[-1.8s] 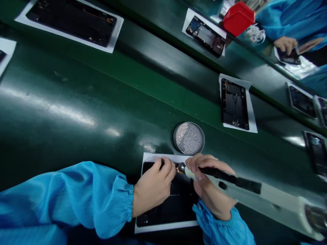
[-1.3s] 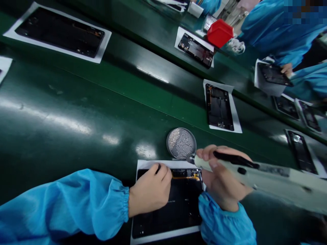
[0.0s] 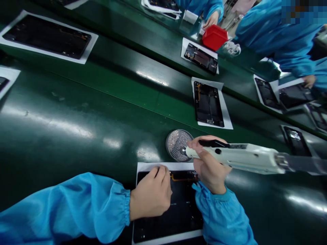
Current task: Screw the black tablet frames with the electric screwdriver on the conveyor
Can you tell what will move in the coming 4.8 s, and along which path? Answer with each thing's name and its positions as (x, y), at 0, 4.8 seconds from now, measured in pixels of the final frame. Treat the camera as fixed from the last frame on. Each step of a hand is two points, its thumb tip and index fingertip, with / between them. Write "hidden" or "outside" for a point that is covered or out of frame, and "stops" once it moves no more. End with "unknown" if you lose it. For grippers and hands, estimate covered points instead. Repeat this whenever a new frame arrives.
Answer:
black tablet frame on white sheet: (168, 206) (118, 60)
black tablet frame on white sheet: (208, 104) (178, 208)
left hand: (173, 190)/(170, 176) (168, 180)/(165, 181)
right hand: (199, 144)/(206, 138) (196, 148)/(200, 143)

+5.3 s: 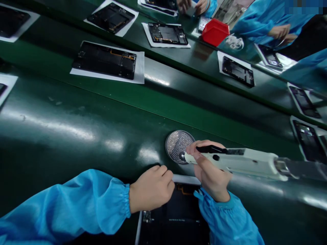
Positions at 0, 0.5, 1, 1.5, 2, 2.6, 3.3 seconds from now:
white electric screwdriver: (239, 162) (278, 235) (265, 225) (254, 219) (270, 226) (246, 166) (252, 176)
left hand: (168, 184)/(166, 186) (178, 184)/(174, 183) (177, 190)/(172, 187) (175, 195)/(171, 191) (177, 196)/(174, 189) (179, 199)/(180, 189) (177, 199)/(178, 188)
right hand: (193, 150)/(200, 145) (213, 198)/(221, 190) (204, 192)/(210, 187) (200, 191)/(205, 185) (209, 190)/(216, 184) (198, 152)/(205, 146) (204, 158)/(212, 150)

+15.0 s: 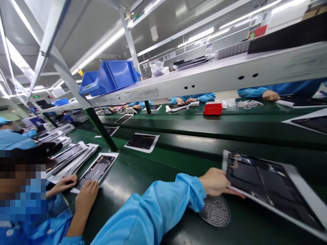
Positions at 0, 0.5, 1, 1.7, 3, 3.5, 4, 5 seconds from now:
white electric screwdriver: hidden hidden (301, 232) (241, 205) (243, 212) hidden hidden (229, 175)
black tablet frame on white sheet: hidden (201, 231) outside outside outside outside outside outside

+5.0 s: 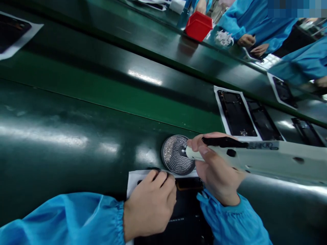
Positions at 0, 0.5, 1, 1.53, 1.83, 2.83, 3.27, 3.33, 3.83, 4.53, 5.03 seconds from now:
white electric screwdriver: (258, 157) (250, 154) (266, 168) (254, 216) (249, 213) outside outside outside outside outside (312, 192)
black tablet frame on white sheet: (174, 218) (174, 219) (174, 216) (171, 217) (172, 217) (164, 195) (142, 139) (130, 110) (112, 69) stops
black tablet frame on white sheet: (236, 114) (236, 114) (236, 114) (236, 114) (236, 114) (236, 114) (236, 114) (236, 114) (246, 122) (316, 210) (186, 236)
left hand: (176, 200)/(176, 185) (176, 202)/(176, 184) (175, 199)/(175, 184) (172, 196)/(170, 184) (171, 196)/(170, 183) (150, 178)/(155, 178) (148, 116)/(150, 122) (145, 74)/(143, 84) (184, 124)/(180, 120) (201, 148)/(202, 135) (148, 181)/(152, 177)
right hand: (200, 144)/(206, 138) (196, 144)/(202, 139) (209, 151)/(218, 141) (195, 189)/(199, 181) (193, 188)/(198, 180) (301, 190)/(320, 192) unknown

